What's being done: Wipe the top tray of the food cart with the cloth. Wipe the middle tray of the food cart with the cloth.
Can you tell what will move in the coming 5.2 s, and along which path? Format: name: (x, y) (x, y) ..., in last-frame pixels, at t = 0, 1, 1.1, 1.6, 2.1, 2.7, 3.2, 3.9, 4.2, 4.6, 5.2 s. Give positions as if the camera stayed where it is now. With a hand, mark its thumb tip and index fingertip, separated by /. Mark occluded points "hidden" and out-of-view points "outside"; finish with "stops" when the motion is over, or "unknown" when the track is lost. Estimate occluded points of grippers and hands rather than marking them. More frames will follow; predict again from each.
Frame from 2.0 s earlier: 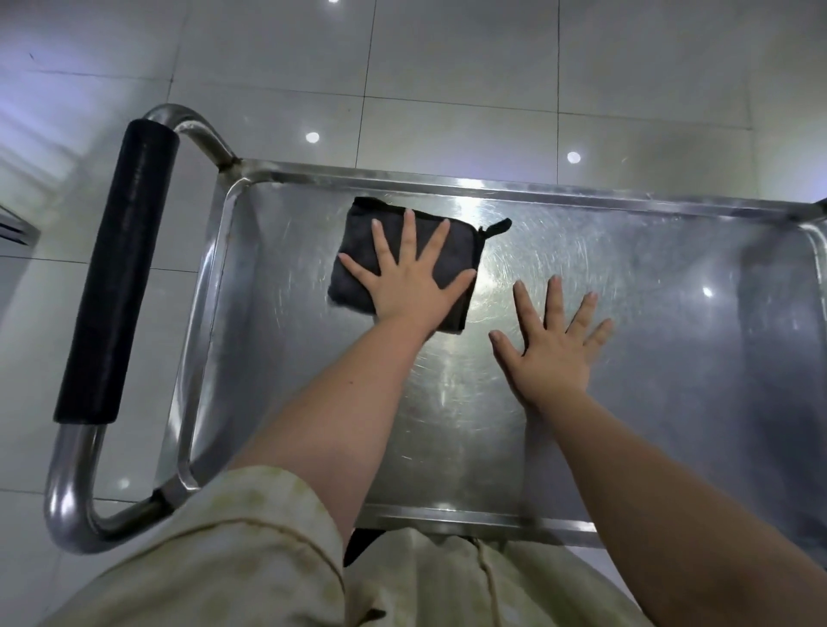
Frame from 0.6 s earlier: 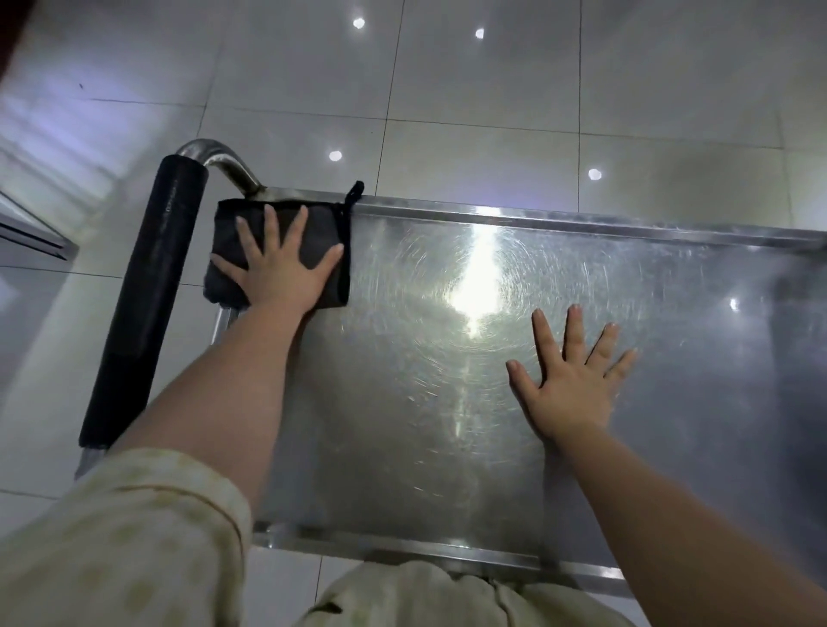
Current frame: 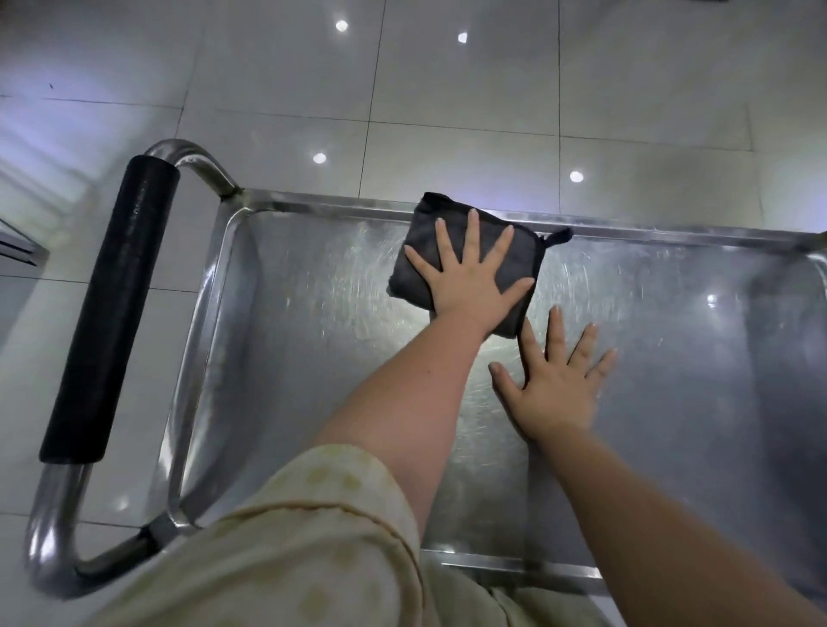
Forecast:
black folded cloth: (468, 265) (253, 518) (261, 503) (392, 249) (393, 488) (479, 282) (526, 503) (523, 515) (530, 543) outside outside
left hand: (532, 276)/(503, 229) (318, 522)/(288, 464) (328, 503)/(296, 444) (455, 246)/(422, 207) (457, 487)/(422, 431) (544, 286)/(508, 244) (574, 520)/(553, 454) (464, 579)/(477, 564) (468, 594)/(488, 582) outside outside
right hand: (497, 361)/(528, 318) (495, 368)/(524, 320) (498, 367)/(528, 320) (496, 353)/(527, 307) (501, 352)/(528, 308) (578, 388)/(597, 343) (604, 411)/(604, 374) (572, 591)/(564, 572) (591, 589)/(574, 569) outside outside

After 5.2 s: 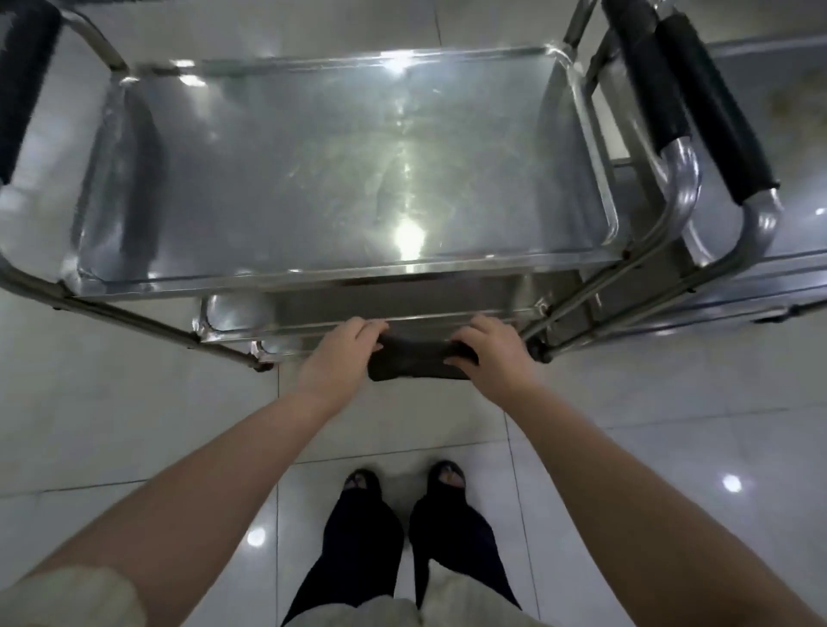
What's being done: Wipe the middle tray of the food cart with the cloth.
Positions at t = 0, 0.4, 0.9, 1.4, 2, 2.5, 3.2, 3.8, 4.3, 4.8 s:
black folded cloth: (421, 358) (451, 294) (465, 277) (488, 279) (491, 284) (461, 276) (438, 245) (439, 235) (505, 229) (450, 216)
left hand: (374, 346)/(381, 328) (421, 277)/(419, 275) (445, 291)/(448, 283) (420, 266)/(416, 241) (412, 260)/(414, 239) (405, 246)/(404, 225) (394, 239)/(393, 217) (397, 240)/(394, 219) (410, 235)/(403, 211) (399, 225)/(396, 206)
right hand: (450, 360)/(456, 343) (476, 284)/(484, 281) (503, 294)/(495, 287) (455, 277)/(470, 250) (461, 283)/(472, 258) (426, 272)/(439, 247) (404, 246)/(414, 221) (404, 238)/(413, 213) (471, 223)/(488, 203) (414, 216)/(426, 192)

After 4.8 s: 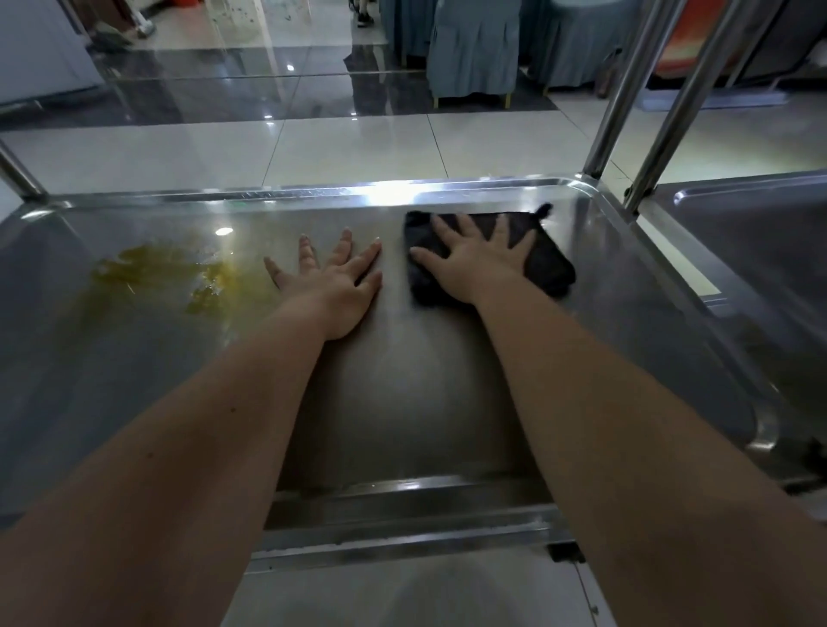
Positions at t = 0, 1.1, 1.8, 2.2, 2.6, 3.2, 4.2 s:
black folded cloth: (485, 256) (471, 250) (486, 250) (602, 253) (487, 298) (490, 354) (467, 259)
right hand: (413, 250)/(436, 217) (402, 248)/(422, 213) (414, 246)/(439, 211) (528, 244)/(555, 219) (415, 301)/(436, 257) (409, 361)/(430, 300) (395, 253)/(423, 222)

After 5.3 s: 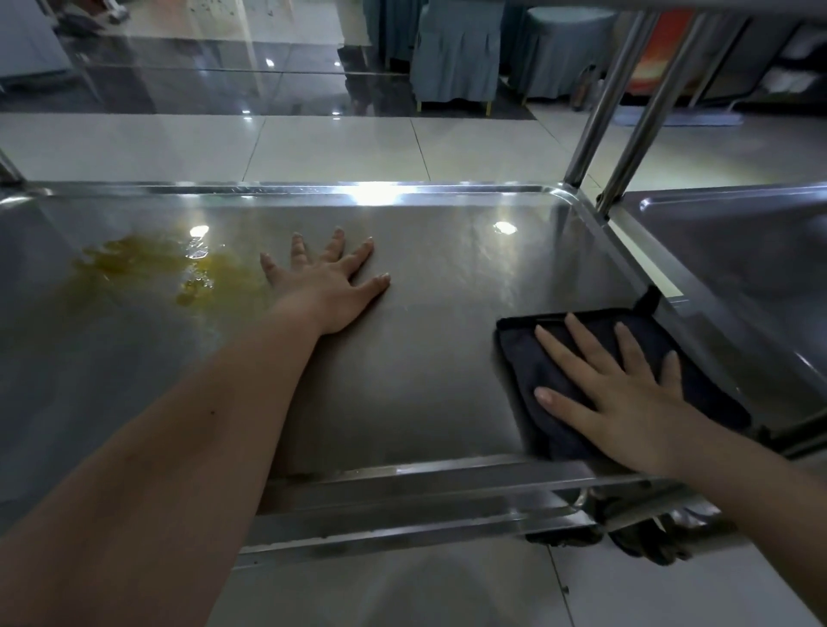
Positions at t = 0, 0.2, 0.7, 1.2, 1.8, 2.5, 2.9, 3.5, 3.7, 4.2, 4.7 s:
black folded cloth: (615, 381) (588, 317) (590, 329) (417, 391) (383, 380) (290, 325) (298, 290) (258, 336) (292, 259) (275, 309) (284, 247)
left hand: (387, 275)/(369, 237) (386, 276)/(370, 238) (389, 275)/(372, 239) (367, 242)/(370, 207) (427, 388)/(413, 324) (347, 322)/(340, 277) (350, 295)/(342, 257) (319, 334)/(314, 284) (343, 258)/(331, 226) (330, 315)/(328, 269) (335, 252)/(326, 220)
right hand: (544, 392)/(543, 331) (518, 314)/(525, 270) (519, 323)/(529, 279) (317, 387)/(356, 325) (439, 328)/(446, 298) (401, 329)/(416, 286) (402, 330)/(415, 287) (382, 296)/(396, 257) stops

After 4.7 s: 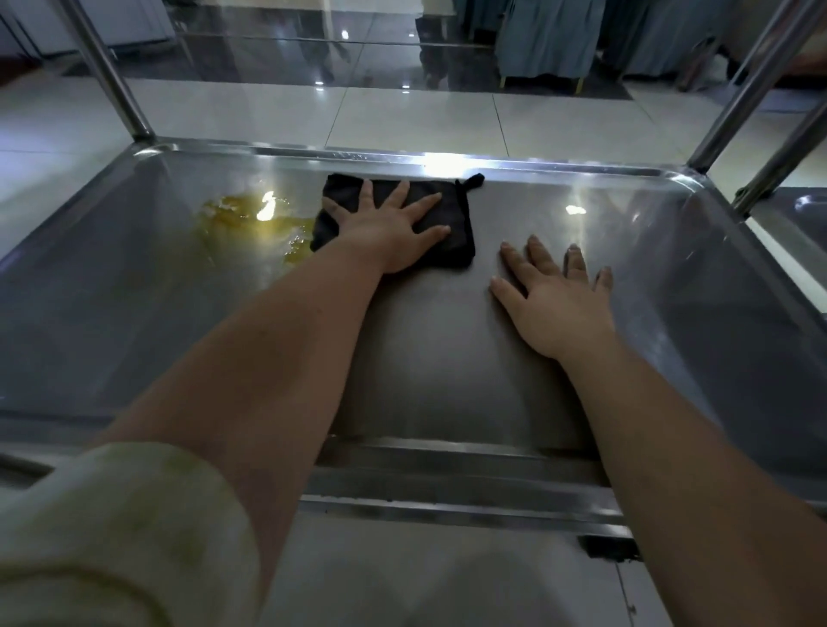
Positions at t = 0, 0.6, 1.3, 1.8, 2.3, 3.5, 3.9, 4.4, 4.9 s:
black folded cloth: (394, 222) (436, 231) (389, 228) (315, 225) (406, 269) (192, 326) (392, 390) (206, 388) (277, 411)
left hand: (448, 231)/(437, 197) (488, 232)/(476, 198) (445, 233)/(432, 196) (368, 232)/(360, 195) (461, 286)/(452, 240) (266, 334)/(263, 275) (474, 428)/(453, 335) (292, 407)/(289, 323) (353, 453)/(354, 356)
right hand: (496, 278)/(508, 239) (502, 283)/(514, 251) (496, 283)/(506, 246) (496, 284)/(509, 245) (499, 285)/(508, 248) (495, 291)/(504, 255) stops

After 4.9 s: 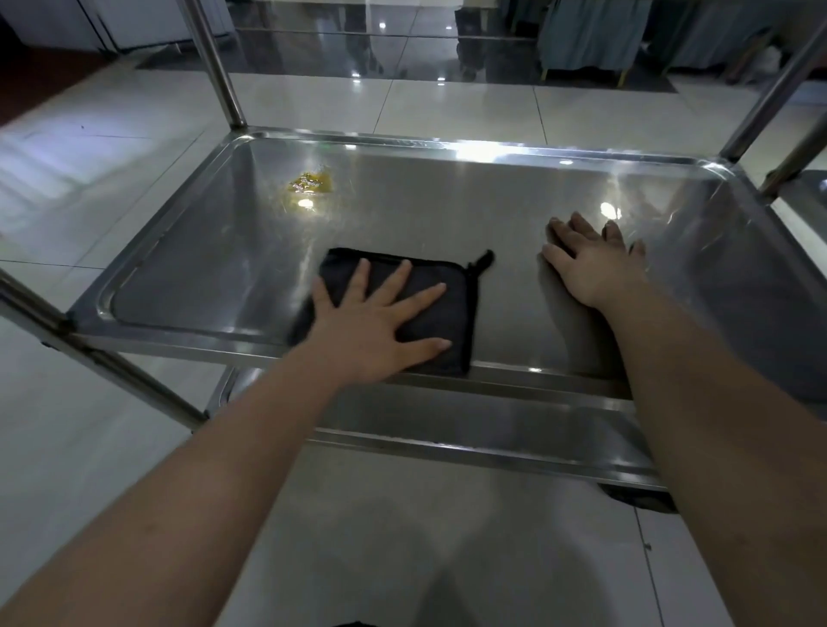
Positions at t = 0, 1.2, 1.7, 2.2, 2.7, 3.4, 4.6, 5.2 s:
black folded cloth: (388, 313) (588, 322) (365, 295) (224, 277) (195, 283) (233, 219) (258, 202) (193, 277)
left hand: (444, 342)/(441, 280) (664, 353)/(627, 284) (422, 314)/(414, 256) (274, 289)/(274, 245) (259, 276)/(255, 237) (283, 219)/(273, 188) (305, 204)/(293, 178) (252, 279)/(249, 237)
right hand: (547, 246)/(554, 220) (668, 276)/(642, 267) (528, 271)/(535, 244) (354, 244)/(364, 213) (345, 246)/(354, 214) (313, 266)/(332, 226) (312, 263)/(335, 224) (398, 251)/(432, 211)

